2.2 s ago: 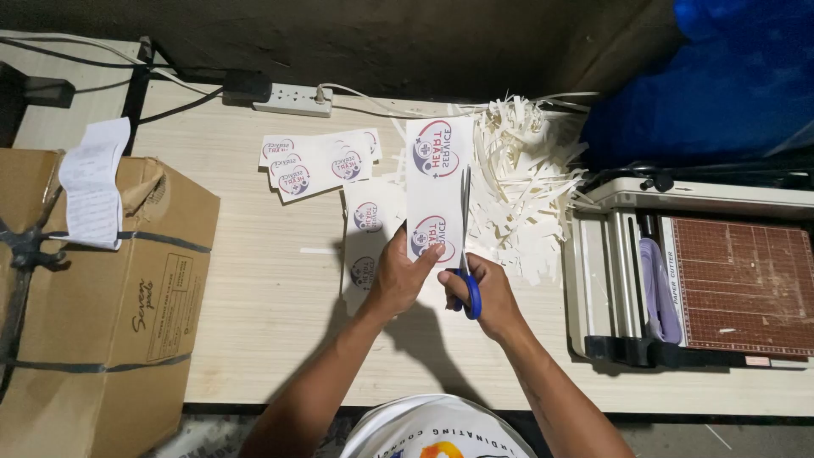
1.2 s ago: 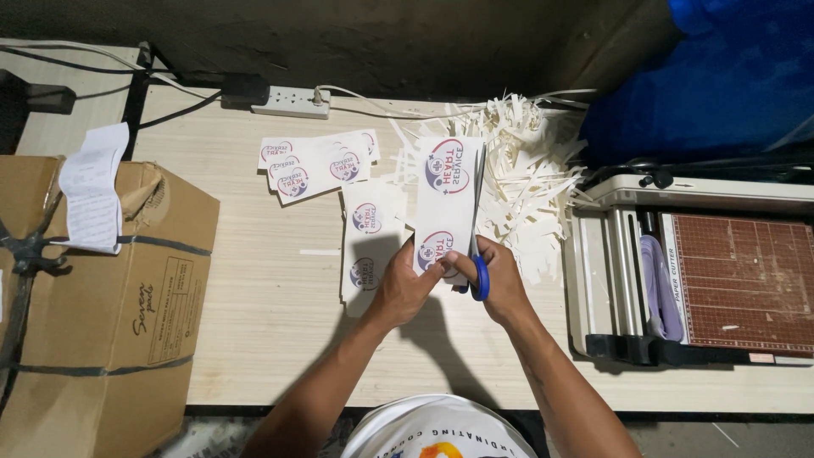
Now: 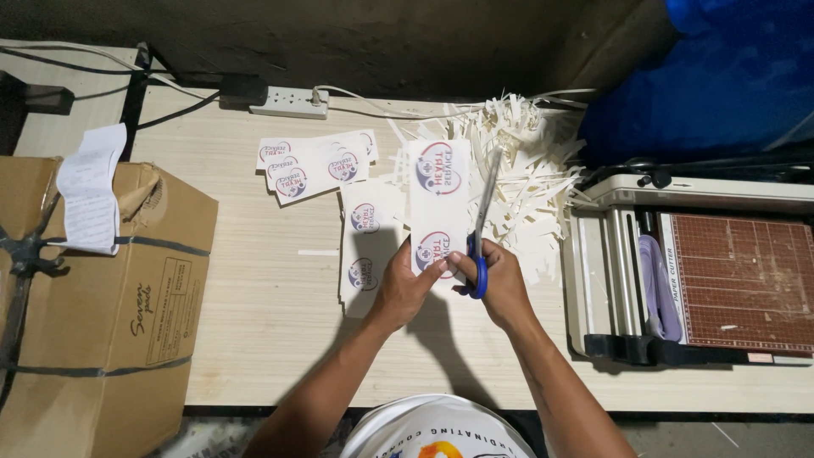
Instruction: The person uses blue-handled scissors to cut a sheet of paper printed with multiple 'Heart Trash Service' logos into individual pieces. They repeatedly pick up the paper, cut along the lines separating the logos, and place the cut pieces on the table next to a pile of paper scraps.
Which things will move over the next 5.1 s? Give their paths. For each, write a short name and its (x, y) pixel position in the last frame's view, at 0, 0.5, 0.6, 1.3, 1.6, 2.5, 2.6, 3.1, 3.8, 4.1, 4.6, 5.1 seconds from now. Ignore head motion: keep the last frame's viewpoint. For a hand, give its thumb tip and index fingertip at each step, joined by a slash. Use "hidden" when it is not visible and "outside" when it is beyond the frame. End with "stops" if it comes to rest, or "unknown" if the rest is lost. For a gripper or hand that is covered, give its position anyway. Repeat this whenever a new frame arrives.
blue-handled scissors: (480, 234) (465, 289) (471, 283) (467, 261) (467, 267) (467, 271) (467, 266) (466, 270) stops
white paper strip with two logos: (439, 210) (421, 275) (421, 274) (318, 166) (316, 159) (322, 159) (322, 160) (320, 162) (315, 160) (316, 165) stops
left hand: (446, 261)/(442, 242) (401, 238)/(399, 223) (392, 242)/(387, 229) (284, 178)/(279, 175) (285, 165)/(273, 160) (316, 192)/(319, 135) (313, 189)/(319, 135) (331, 186)/(329, 134) (343, 184)/(350, 127) (338, 163)/(384, 140) (348, 174)/(373, 151) (356, 184)/(373, 148)
right hand: (453, 252)/(455, 256) (455, 321)/(471, 320) (460, 312)/(471, 311) (450, 282)/(476, 288) (453, 285)/(473, 290) (458, 289)/(476, 291) (459, 285)/(475, 285) (454, 290)/(475, 296) stops

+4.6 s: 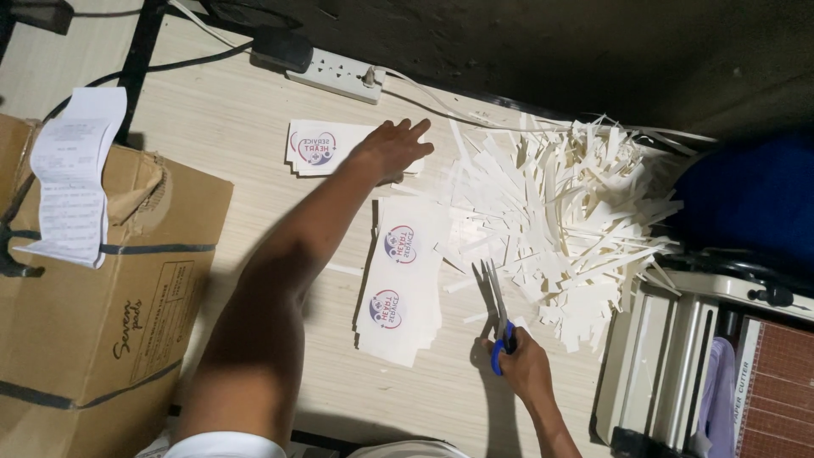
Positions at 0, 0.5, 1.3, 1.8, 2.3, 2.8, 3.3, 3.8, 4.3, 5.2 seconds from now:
left hand: (391, 174)/(427, 148) (398, 189)/(428, 147) (388, 188)/(423, 130) (324, 182)/(344, 114) (291, 129)/(241, 116) (275, 128)/(284, 134) (313, 185)/(334, 121) (365, 177)/(420, 124) (387, 171)/(421, 148) (426, 258)/(423, 243)

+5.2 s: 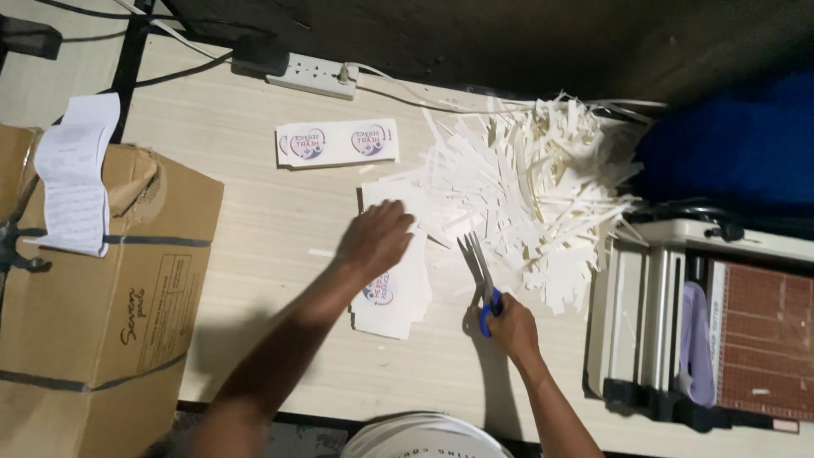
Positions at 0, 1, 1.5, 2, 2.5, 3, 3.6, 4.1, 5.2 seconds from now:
blue-handled scissors: (486, 288) (490, 286) (486, 284) (486, 282) (495, 289) (529, 296) (469, 353) (474, 347) (498, 332)
white paper strip with two logos: (385, 270) (385, 270) (383, 254) (383, 249) (393, 227) (408, 286) (361, 253) (371, 257) (402, 262)
left hand: (409, 238)/(405, 225) (410, 220)/(399, 201) (375, 257)/(356, 250) (368, 251)/(362, 232) (379, 256)/(377, 250) (444, 325)/(441, 310) (437, 286)/(433, 262) (454, 295)/(451, 271) (481, 310)/(474, 288)
right hand: (479, 309)/(496, 313) (485, 311)/(497, 312) (486, 313)/(492, 309) (484, 309)/(493, 307) (472, 302)/(477, 304) (487, 317)/(499, 319) (439, 379)/(450, 361) (446, 371)/(453, 364) (467, 350)/(474, 355)

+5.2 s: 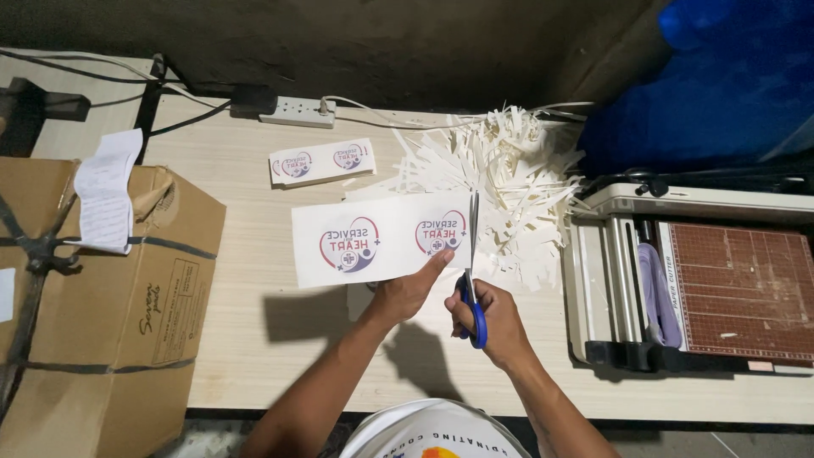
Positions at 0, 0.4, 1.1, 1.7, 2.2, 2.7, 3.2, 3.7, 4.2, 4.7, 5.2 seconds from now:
blue-handled scissors: (471, 282) (476, 280) (513, 251) (465, 292) (452, 296) (454, 293) (460, 284) (460, 279) (469, 267) (470, 266) (477, 249)
white paper strip with two logos: (384, 239) (392, 235) (441, 229) (405, 165) (412, 157) (418, 156) (434, 173) (432, 177) (442, 194) (441, 196) (446, 205)
left hand: (450, 255)/(445, 245) (454, 255)/(450, 247) (456, 271)/(449, 255) (416, 230)/(403, 217) (424, 224)/(412, 208) (428, 224)/(418, 209) (437, 237)/(430, 217) (437, 239)/(431, 223) (444, 256)/(438, 238) (444, 258)/(435, 240) (448, 267)/(445, 251)
right hand: (447, 300)/(454, 308) (450, 298)/(458, 309) (477, 271)/(482, 271) (442, 315)/(447, 307) (430, 317)/(438, 317) (434, 312)/(442, 320) (437, 304)/(445, 310) (436, 300)/(447, 310) (444, 286)/(448, 291) (443, 285)/(450, 296) (451, 266)/(448, 271)

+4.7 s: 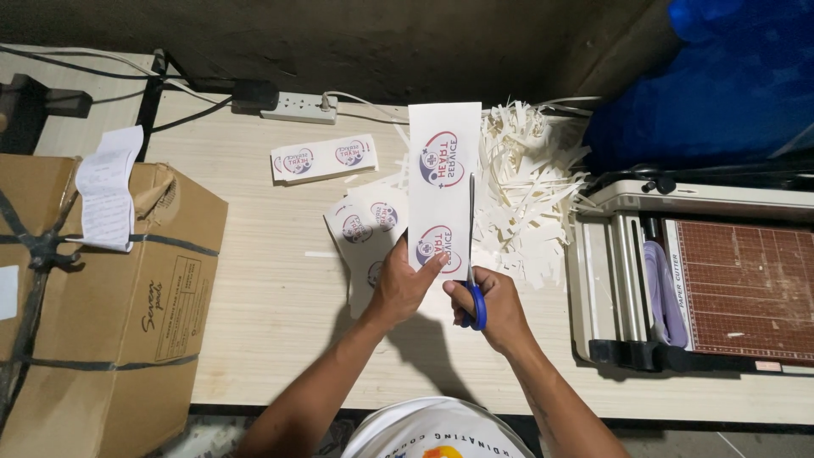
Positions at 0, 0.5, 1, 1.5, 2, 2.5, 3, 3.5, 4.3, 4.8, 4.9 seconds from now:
blue-handled scissors: (472, 265) (479, 248) (484, 245) (490, 228) (524, 215) (550, 213) (508, 226) (454, 288) (458, 276) (464, 266) (464, 267)
white paper strip with two logos: (443, 193) (448, 203) (453, 210) (456, 220) (462, 236) (450, 230) (413, 236) (377, 209) (384, 211) (395, 224) (395, 224)
left hand: (446, 256)/(437, 238) (450, 265)/(447, 249) (456, 269)/(448, 254) (457, 280)/(451, 258) (441, 282)/(439, 262) (385, 224)/(390, 205) (447, 253)/(442, 246) (428, 216)/(427, 212) (436, 218)/(437, 219) (445, 233)/(444, 230) (445, 233)/(443, 231)
right hand: (445, 283)/(452, 294) (453, 264)/(450, 269) (455, 260)/(452, 260) (460, 246)/(459, 249) (501, 230)/(495, 240) (512, 235)/(522, 238) (473, 245)/(480, 251) (432, 313)/(439, 310) (436, 299)/(446, 306) (441, 287)/(450, 295) (441, 287)/(450, 296)

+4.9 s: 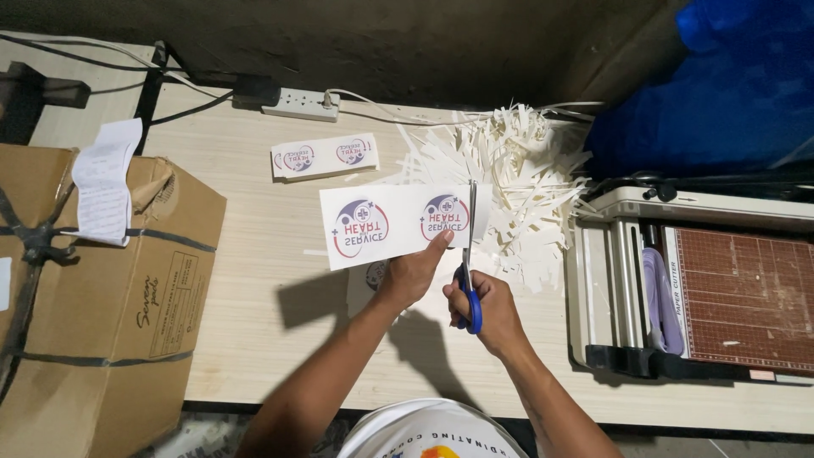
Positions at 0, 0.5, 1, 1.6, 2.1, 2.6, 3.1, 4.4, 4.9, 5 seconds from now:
blue-handled scissors: (467, 267) (469, 266) (511, 246) (479, 265) (457, 284) (458, 280) (463, 274) (474, 258) (484, 248) (485, 245)
white paper strip with two logos: (399, 223) (399, 221) (433, 213) (433, 180) (428, 163) (429, 162) (440, 175) (451, 197) (457, 209) (458, 213)
left hand: (449, 233)/(447, 231) (450, 235)/(447, 233) (437, 266)/(438, 267) (437, 230)/(432, 215) (434, 215)/(429, 200) (434, 214)/(430, 200) (441, 228)/(434, 209) (451, 247)/(446, 232) (452, 259)/(450, 243) (454, 263)/(453, 246)
right hand: (443, 287)/(452, 296) (445, 286)/(454, 298) (478, 264)/(480, 257) (453, 288)/(457, 282) (435, 308)/(440, 308) (437, 302)/(445, 309) (440, 295)/(447, 301) (448, 275)/(454, 286) (455, 264)/(455, 272) (458, 262)/(456, 268)

